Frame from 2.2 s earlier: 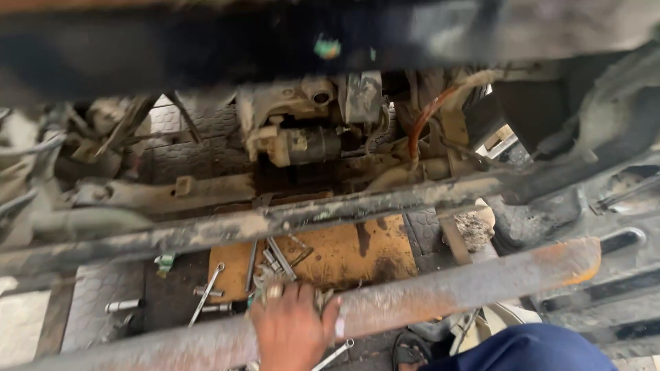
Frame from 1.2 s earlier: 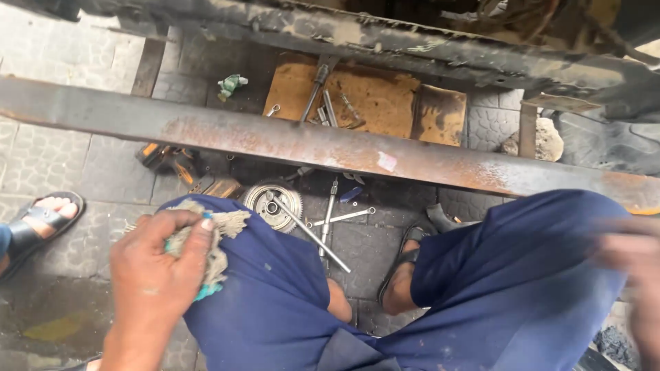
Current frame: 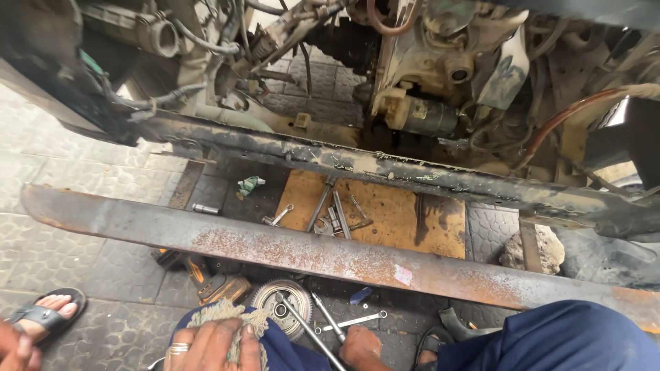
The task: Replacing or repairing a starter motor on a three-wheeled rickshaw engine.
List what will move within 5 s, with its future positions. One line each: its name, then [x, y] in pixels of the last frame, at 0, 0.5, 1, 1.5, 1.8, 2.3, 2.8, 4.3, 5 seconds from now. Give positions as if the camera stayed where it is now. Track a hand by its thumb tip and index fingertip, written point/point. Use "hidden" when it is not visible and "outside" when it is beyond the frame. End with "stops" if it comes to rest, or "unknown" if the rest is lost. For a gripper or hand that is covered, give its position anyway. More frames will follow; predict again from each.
grey and teal cotton rag: [224, 324] [259, 368] hidden hidden hidden hidden hidden hidden hidden
chrome socket with extension: [328, 317] outside outside [609, 179] [509, 140] [477, 143] [469, 150] [570, 171] [601, 168]
left hand: [246, 331]/[237, 323] outside outside [347, 210]/[373, 207] [336, 200]/[358, 188] [350, 168]/[383, 149] [347, 168]/[386, 140] [501, 214]/[497, 212] [496, 165]/[495, 149]
right hand: [345, 346]/[353, 338] outside/[400, 370] outside [628, 203]/[647, 196] [557, 154]/[562, 144] [501, 163]/[506, 138] [491, 161]/[493, 147] [578, 201]/[589, 194] [606, 206]/[604, 208]

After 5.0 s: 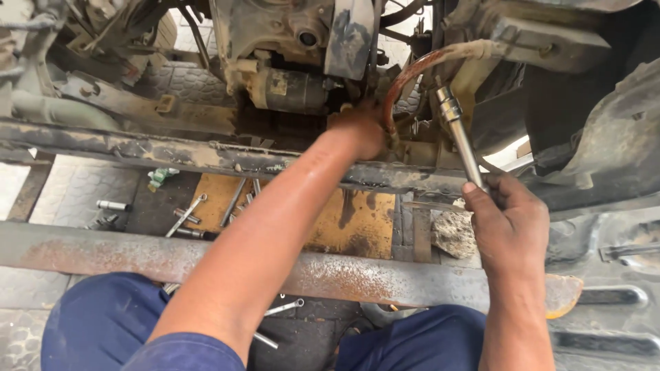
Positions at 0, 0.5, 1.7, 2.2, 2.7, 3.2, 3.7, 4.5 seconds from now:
chrome socket with extension: [459, 139] [460, 153] [441, 139] [442, 154] [379, 107] [353, 107] [343, 115] [338, 118]
left hand: [382, 135]/[386, 114] [392, 133]/[381, 126] [426, 108]/[427, 98] [401, 132]/[407, 122] [216, 96]/[242, 92] [193, 94]/[223, 112] [204, 87]/[232, 106] [209, 91]/[240, 104]
right hand: [469, 185]/[473, 186] [467, 197]/[479, 191] [445, 186]/[461, 177] [450, 194]/[469, 182] [413, 131]/[420, 112] [389, 117]/[390, 92] [368, 125]/[379, 99] [368, 139]/[380, 123]

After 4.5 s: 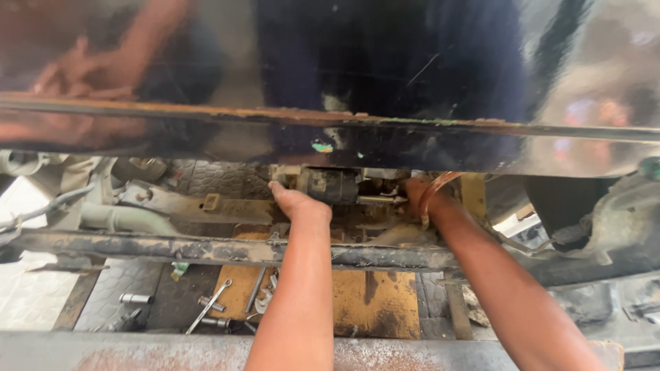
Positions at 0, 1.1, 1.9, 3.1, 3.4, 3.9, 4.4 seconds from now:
chrome socket with extension: [381, 199] [409, 186] [385, 213] hidden hidden hidden hidden
left hand: [271, 181]/[289, 187] [389, 190]/[391, 194] [359, 258]/[348, 240] [268, 182]/[286, 187] stops
right hand: [401, 212]/[408, 197] [421, 215]/[427, 189] outside [374, 195]/[376, 187] [370, 196]/[379, 187] [372, 193]/[377, 185] [360, 199]/[373, 187]

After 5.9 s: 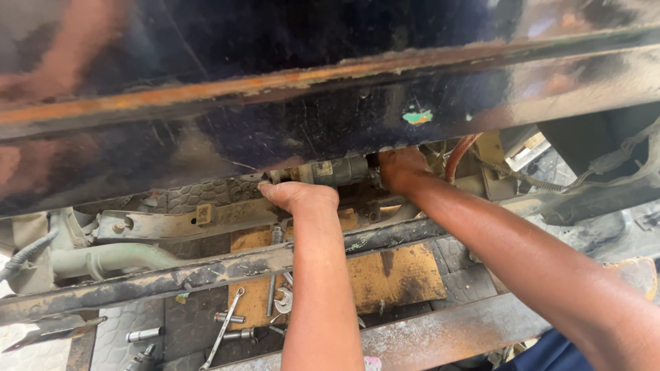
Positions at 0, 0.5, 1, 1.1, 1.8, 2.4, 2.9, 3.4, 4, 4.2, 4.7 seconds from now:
left hand: [261, 186]/[282, 191] [261, 187]/[280, 189] [262, 188]/[280, 190] [261, 187]/[281, 189] [260, 185]/[280, 176] [258, 184]/[280, 188] [256, 182]/[276, 183] stops

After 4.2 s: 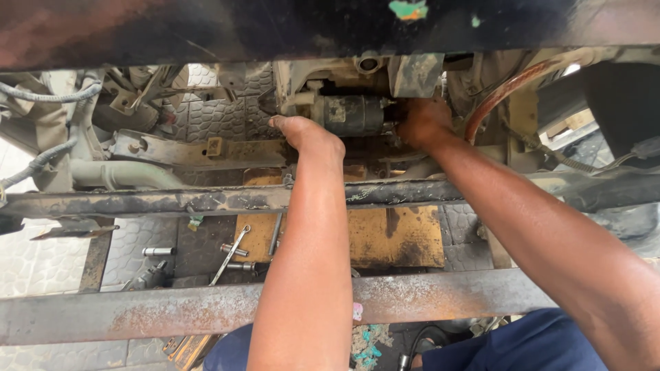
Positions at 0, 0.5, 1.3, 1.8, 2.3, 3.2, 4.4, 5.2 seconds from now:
long steel socket wrench handle: hidden hidden [330, 344] [330, 344] [330, 344] [307, 328] outside outside
left hand: [272, 119]/[291, 126] [269, 119]/[288, 125] [272, 119]/[291, 120] [267, 144]/[257, 148] [273, 146]/[257, 149] [276, 153]/[267, 158] [282, 140]/[260, 144] [486, 343]/[469, 322]
right hand: [400, 129]/[401, 111] [399, 129]/[404, 111] [397, 128]/[399, 110] [392, 126]/[401, 108] [398, 114]/[390, 109] [346, 347]/[344, 337] outside outside

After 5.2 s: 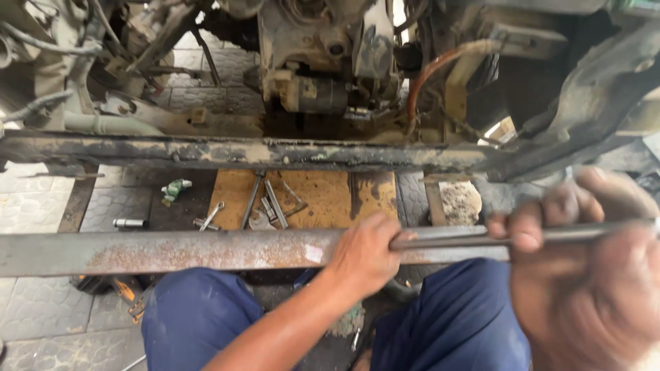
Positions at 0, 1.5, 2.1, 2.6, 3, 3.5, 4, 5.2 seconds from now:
long steel socket wrench handle: [505, 236] hidden hidden [393, 97] [389, 104] [385, 113] [381, 122] [396, 78]
left hand: [412, 249]/[401, 238] [358, 106]/[360, 110] [362, 108]/[360, 112] [369, 109]/[368, 117] [377, 96]/[373, 81] [368, 100]/[368, 83] [360, 106]/[357, 108] [363, 108]/[364, 103]
right hand: [625, 246]/[569, 209] [377, 10]/[374, 21] [406, 26]/[402, 29] [409, 19]/[408, 13] [411, 48]/[401, 57] [405, 81]/[401, 109] [378, 144]/[386, 162] [398, 24]/[403, 17]

